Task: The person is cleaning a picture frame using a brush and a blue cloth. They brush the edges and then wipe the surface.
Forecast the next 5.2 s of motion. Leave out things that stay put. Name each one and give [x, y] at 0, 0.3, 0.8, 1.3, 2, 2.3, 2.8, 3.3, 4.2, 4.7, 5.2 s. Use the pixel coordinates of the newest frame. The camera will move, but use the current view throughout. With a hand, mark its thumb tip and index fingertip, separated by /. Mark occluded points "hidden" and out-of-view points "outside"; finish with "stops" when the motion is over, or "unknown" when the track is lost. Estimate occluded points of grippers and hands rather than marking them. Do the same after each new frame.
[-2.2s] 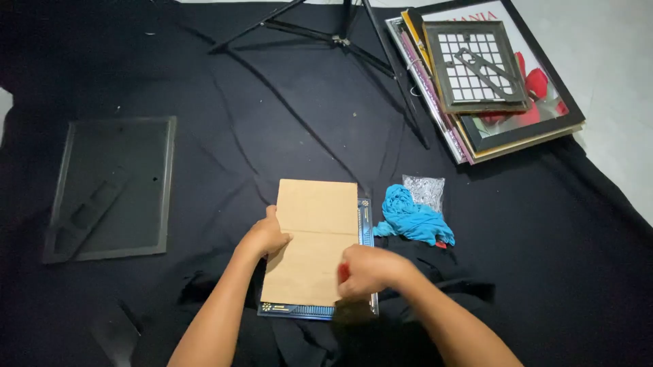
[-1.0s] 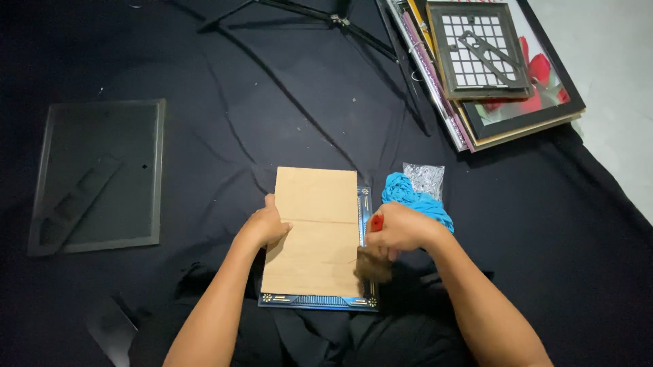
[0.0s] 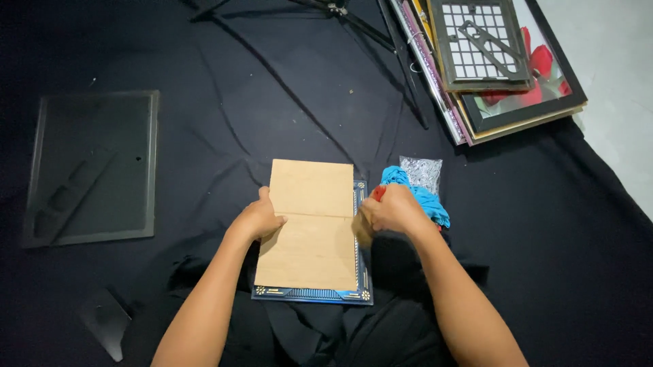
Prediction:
paintbrush with red-tipped handle: [367, 214] [367, 223] [364, 203] [369, 196] [369, 187] [369, 193] [373, 178] [377, 176] [367, 186] [369, 179] [373, 173]
right hand: [363, 202]/[375, 220] [366, 214]/[373, 231] [360, 196]/[370, 209] [365, 188]/[378, 202] [369, 175]/[380, 192] [372, 180]/[377, 196] [373, 167]/[379, 183] [378, 167]/[382, 184] [370, 173]/[377, 191] [372, 164]/[379, 183] [373, 166]/[377, 182]

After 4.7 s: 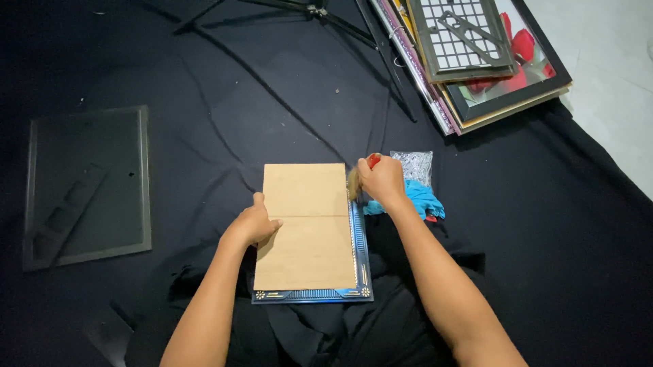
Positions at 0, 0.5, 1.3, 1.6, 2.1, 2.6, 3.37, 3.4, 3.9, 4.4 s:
paintbrush with red-tipped handle: [360, 176] [362, 171] [355, 178] [354, 178] [368, 169] [366, 197] [360, 194] [360, 189] [362, 186] [357, 194]
left hand: [278, 221]/[262, 202] [279, 221]/[262, 203] [278, 223]/[261, 205] [277, 224]/[262, 206] [277, 225]/[261, 206] [277, 225]/[261, 208] [276, 223]/[260, 206] [277, 223]/[260, 206] [286, 229]/[266, 218] [287, 228]/[263, 217]
right hand: [362, 162]/[370, 180] [363, 163]/[368, 180] [357, 168]/[360, 177] [355, 169]/[358, 177] [372, 162]/[372, 170] [372, 185]/[380, 196] [366, 192]/[366, 197] [367, 188]/[367, 193] [366, 179]/[371, 186] [360, 182]/[370, 192]

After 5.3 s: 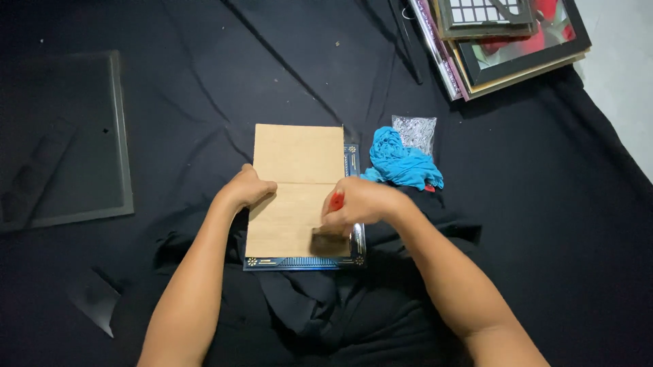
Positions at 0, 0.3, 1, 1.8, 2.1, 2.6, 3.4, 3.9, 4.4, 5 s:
paintbrush with red-tipped handle: [331, 228] [365, 140] [377, 117] stops
blue cloth: [402, 163] [402, 163] [403, 168] [361, 214] [362, 209] [359, 201] [458, 144] [359, 192] [359, 180] [368, 166]
blue-bordered frame panel covered with brown paper: [302, 195] [300, 192] [297, 188] [297, 185] [299, 184] [295, 171] [291, 167] [288, 160] [290, 147] [290, 165]
left hand: [281, 189]/[253, 176] [281, 184]/[250, 172] [276, 180]/[242, 168] [277, 179]/[247, 166] [270, 175]/[240, 146] [264, 171]/[247, 157] [261, 166]/[233, 142] [312, 217]/[313, 181] [309, 204]/[314, 173] [316, 209]/[314, 187]
right hand: [326, 225]/[326, 227] [370, 126]/[371, 139] [408, 156]/[423, 150] [343, 197]/[347, 162] [345, 196]/[342, 174] [342, 183]/[339, 162] [464, 129]/[466, 107] [333, 194]/[330, 179] [334, 195]/[335, 186] [337, 179]/[344, 151]

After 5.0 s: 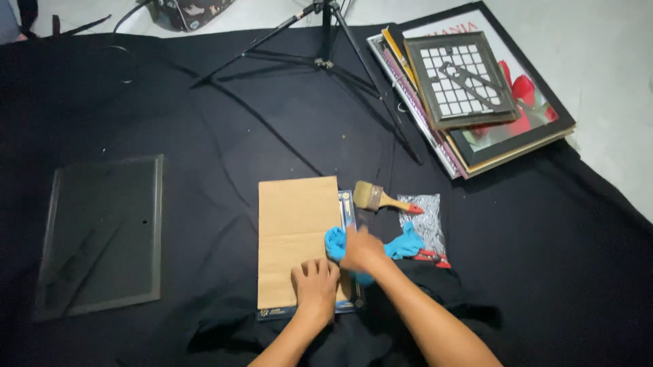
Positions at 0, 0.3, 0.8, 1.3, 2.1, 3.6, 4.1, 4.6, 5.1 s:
blue cloth: [371, 248] [367, 249] [369, 237] [406, 234] [392, 235] stops
blue-bordered frame panel covered with brown paper: [304, 246] [305, 245] [304, 243] [302, 242] [300, 239] stops
right hand: [348, 258]/[354, 231] [346, 241]/[354, 229] [376, 223]/[377, 217] [370, 238]/[365, 227] [338, 268]/[357, 246] [345, 274]/[354, 255] [345, 275]/[358, 262] [343, 284]/[359, 279] [345, 265]/[358, 263]

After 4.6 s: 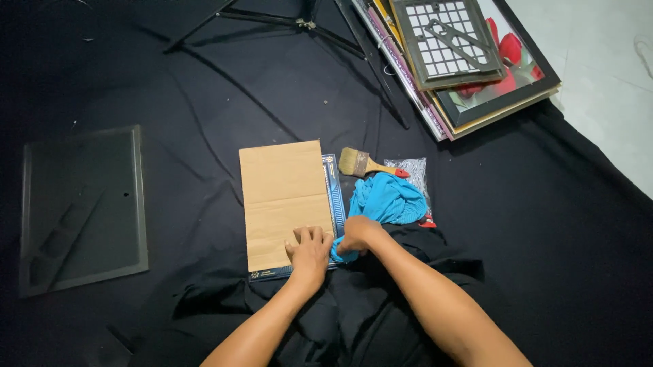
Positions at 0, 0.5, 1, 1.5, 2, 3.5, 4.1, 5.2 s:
left hand: [324, 251]/[317, 239] [321, 248]/[320, 238] [322, 246]/[322, 239] [322, 272]/[317, 237] [338, 216]/[336, 211] [312, 265]/[306, 228] [316, 257]/[303, 223] [315, 255]/[304, 227]
right hand: [339, 252]/[355, 246] [340, 233]/[354, 231] [336, 243]/[345, 234] [348, 225]/[340, 210] [346, 221]/[351, 225] [349, 218]/[340, 202] [338, 253]/[341, 228] [340, 240]/[339, 237]

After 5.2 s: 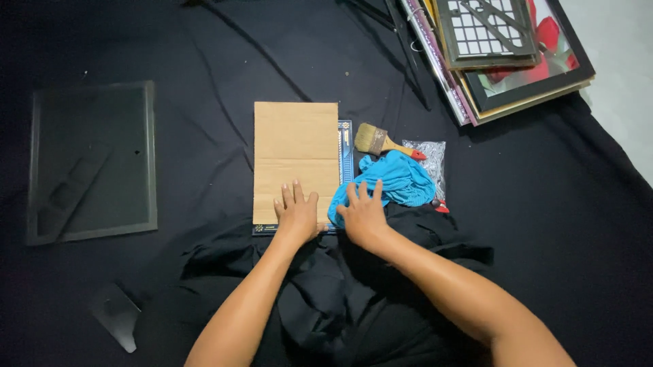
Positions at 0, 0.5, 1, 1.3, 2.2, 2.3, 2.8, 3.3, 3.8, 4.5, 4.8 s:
left hand: [322, 227]/[313, 198] [321, 228]/[311, 199] [322, 229]/[310, 200] [321, 228]/[309, 200] [322, 230]/[311, 201] [324, 228]/[316, 189] [325, 228]/[315, 183] [323, 230]/[313, 187] [325, 231]/[319, 194] [325, 232]/[320, 194] [319, 241]/[324, 198]
right hand: [349, 214]/[347, 211] [340, 170]/[342, 168] [344, 162]/[355, 162] [342, 134]/[353, 131] [346, 179]/[347, 173] [347, 192]/[342, 172] [336, 247]/[345, 214] [333, 233]/[344, 200] [335, 259]/[342, 219] [335, 258]/[346, 219] [341, 211]/[351, 194]

